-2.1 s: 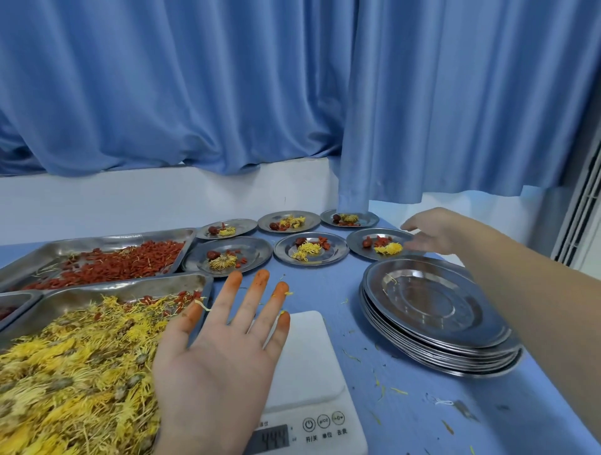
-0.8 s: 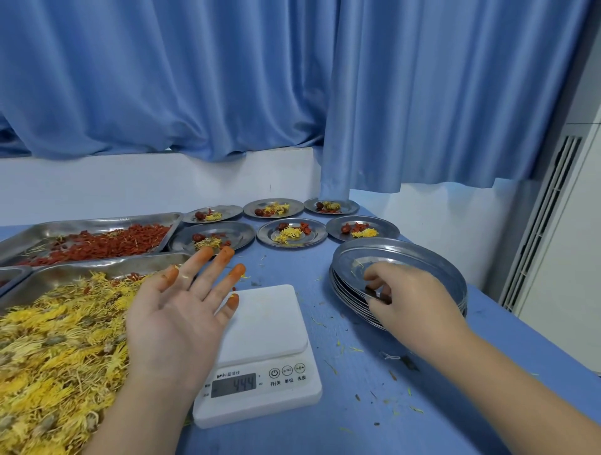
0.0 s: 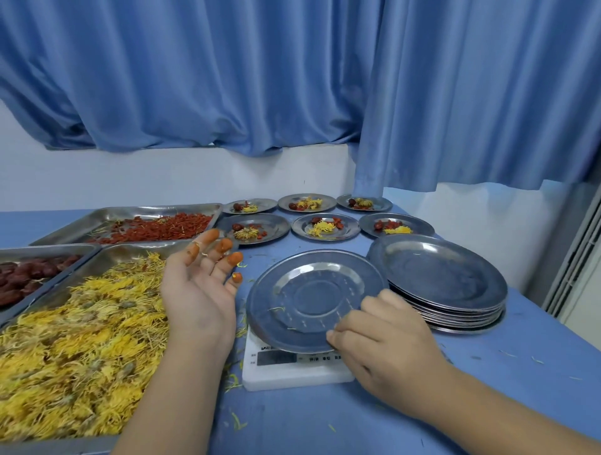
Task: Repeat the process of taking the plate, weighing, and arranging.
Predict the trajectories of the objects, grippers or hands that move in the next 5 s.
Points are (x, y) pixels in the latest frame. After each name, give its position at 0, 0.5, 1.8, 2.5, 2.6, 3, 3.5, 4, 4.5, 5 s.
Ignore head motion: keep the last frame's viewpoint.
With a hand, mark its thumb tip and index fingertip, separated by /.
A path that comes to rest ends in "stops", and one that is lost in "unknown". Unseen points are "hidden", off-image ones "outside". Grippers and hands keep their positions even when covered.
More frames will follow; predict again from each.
steel plate with ringed center: (317, 299) (306, 297) (294, 289) stops
left hand: (199, 247)/(223, 232) (207, 245)/(232, 234) (216, 249)/(235, 241) (233, 246)/(251, 242) (233, 245)/(251, 243) (253, 248)/(267, 244) (126, 277)/(151, 270) (99, 318)/(127, 299) (104, 265)/(126, 261) (97, 255)/(130, 254)
right hand: (339, 325)/(340, 336) (328, 336)/(327, 327) (336, 377)/(330, 350) (339, 327)/(361, 337) (336, 333)/(353, 335) (310, 297)/(348, 328) (304, 326)/(351, 341) (299, 334)/(349, 346) stops

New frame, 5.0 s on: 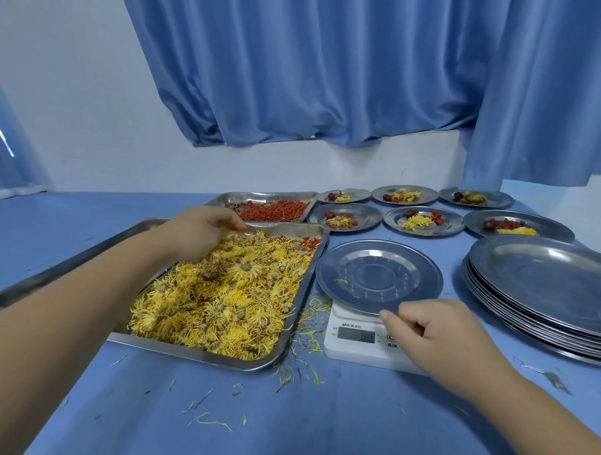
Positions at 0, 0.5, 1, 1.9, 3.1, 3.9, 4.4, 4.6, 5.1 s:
pale yellow dried chrysanthemum: (216, 246) (314, 258) (374, 277) stops
dried red date: hidden hidden hidden hidden (291, 238) (350, 270) stops
left hand: (225, 227)/(247, 229) (318, 248)/(335, 233) (374, 241)/(383, 240) (160, 238)/(171, 241) (298, 222)/(302, 235) (324, 227)/(325, 233) (266, 187)/(267, 194) (271, 198)/(267, 205) (270, 209)/(273, 205)
right hand: (381, 317)/(431, 337) (384, 309)/(433, 331) (387, 308)/(437, 332) (284, 305)/(285, 300) (394, 244)/(385, 242) (398, 240)/(390, 236) (364, 190)/(360, 192) (363, 196)/(358, 202) (369, 201)/(363, 207)

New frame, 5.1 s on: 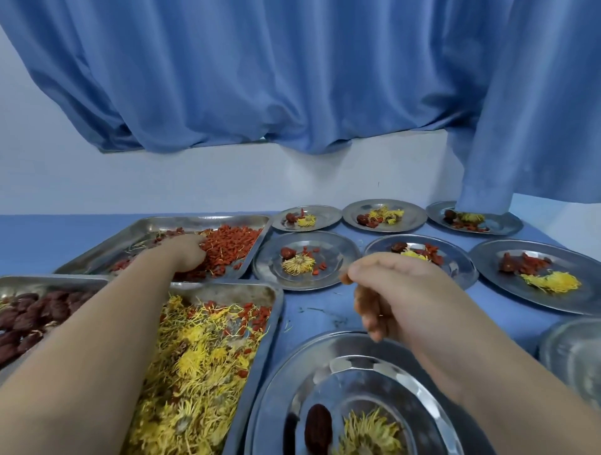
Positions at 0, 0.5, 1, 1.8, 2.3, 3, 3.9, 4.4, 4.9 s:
pinch of red goji berries: hidden (203, 261) (210, 240) (259, 248) (353, 344) (363, 405) stops
left hand: (199, 249)/(206, 239) (200, 265)/(209, 258) (201, 247)/(216, 239) (260, 252)/(268, 244) (359, 368)/(394, 339) (370, 342)/(387, 330) (351, 357)/(377, 315) (341, 334)/(360, 305) (360, 350)/(378, 334)
right hand: (346, 272)/(338, 287) (341, 279)/(332, 295) (345, 272)/(337, 288) (359, 247)/(349, 262) (372, 220)/(365, 238) (400, 294)/(408, 312) (372, 340)/(382, 341) (381, 338)/(393, 343) (392, 401)/(403, 395)

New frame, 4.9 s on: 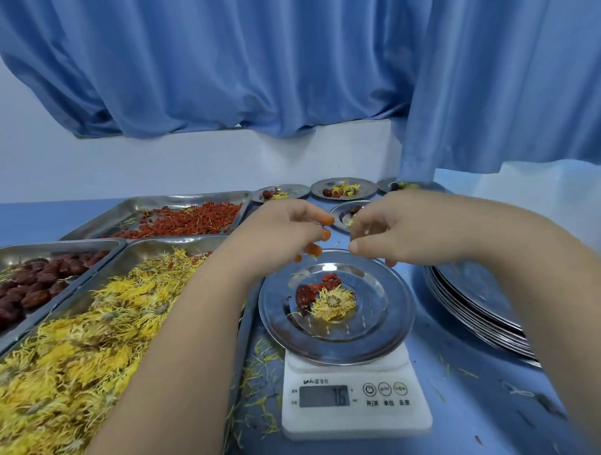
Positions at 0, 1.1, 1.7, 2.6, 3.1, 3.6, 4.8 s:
steel plate with ringed center: (336, 305) (340, 292) (307, 205) hidden hidden (280, 189) (280, 189)
pale yellow dried chrysanthemum: (333, 303) (336, 291) (304, 207) hidden hidden (280, 190) (280, 190)
dried red date: (304, 296) (307, 287) (284, 202) hidden hidden (273, 185) (273, 185)
pinch of red goji berries: (328, 282) (330, 274) (305, 198) hidden hidden hidden hidden
left hand: (327, 232)/(337, 223) (300, 173)/(315, 178) (217, 162)/(236, 160) unknown
right hand: (344, 244)/(351, 249) (405, 299)/(418, 298) (350, 210)/(356, 203) unknown

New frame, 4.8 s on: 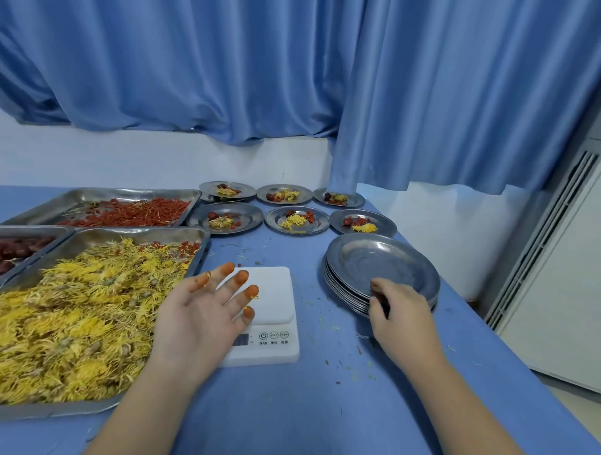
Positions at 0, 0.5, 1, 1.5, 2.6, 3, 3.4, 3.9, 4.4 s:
smooth steel plate: (382, 266) (380, 267) (386, 268) (364, 266) (257, 280) stops
left hand: (215, 276)/(239, 268) (197, 271)/(219, 264) (198, 267)/(218, 260) (179, 262)/(200, 253) (146, 267)/(166, 259) (148, 268)/(167, 261) (153, 267)/(172, 261) (160, 266)/(179, 260) (179, 268)/(193, 261)
right hand: (375, 301)/(370, 291) (376, 306)/(371, 302) (378, 305)/(375, 298) (361, 282)/(356, 294) (258, 332)/(265, 329) (272, 355)/(281, 331) (270, 354)/(282, 333) (258, 365)/(283, 340) (285, 326)/(291, 331)

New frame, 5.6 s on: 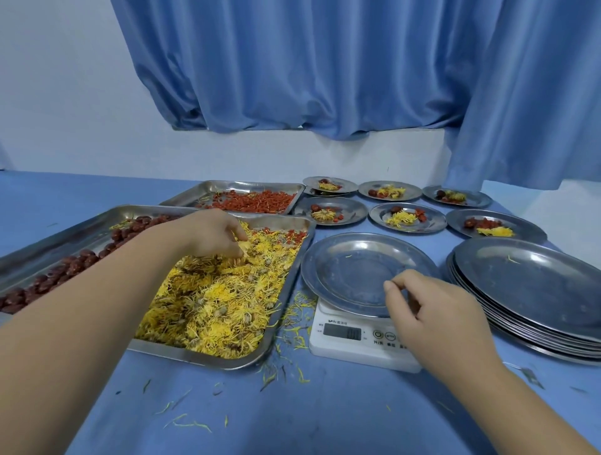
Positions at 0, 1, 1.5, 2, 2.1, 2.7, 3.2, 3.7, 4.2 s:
bright yellow dried chrysanthemum: (239, 250) (356, 264) stops
dried red date: hidden hidden hidden hidden hidden hidden (175, 230) (322, 258) (380, 272)
left hand: (245, 252)/(247, 241) (377, 252)/(369, 242) (334, 227)/(338, 238) (158, 188)/(170, 195) (133, 193)/(144, 202) (126, 258)/(146, 258) (186, 225)/(197, 216) (336, 248)/(339, 237) (321, 223)/(326, 229)
right hand: (389, 287)/(396, 308) (413, 272)/(421, 298) (379, 289)/(390, 316) (253, 303)/(260, 272) (253, 302)/(261, 273) (249, 300)/(257, 285) (293, 271)/(286, 278) (430, 231)/(398, 241) (421, 230)/(387, 246)

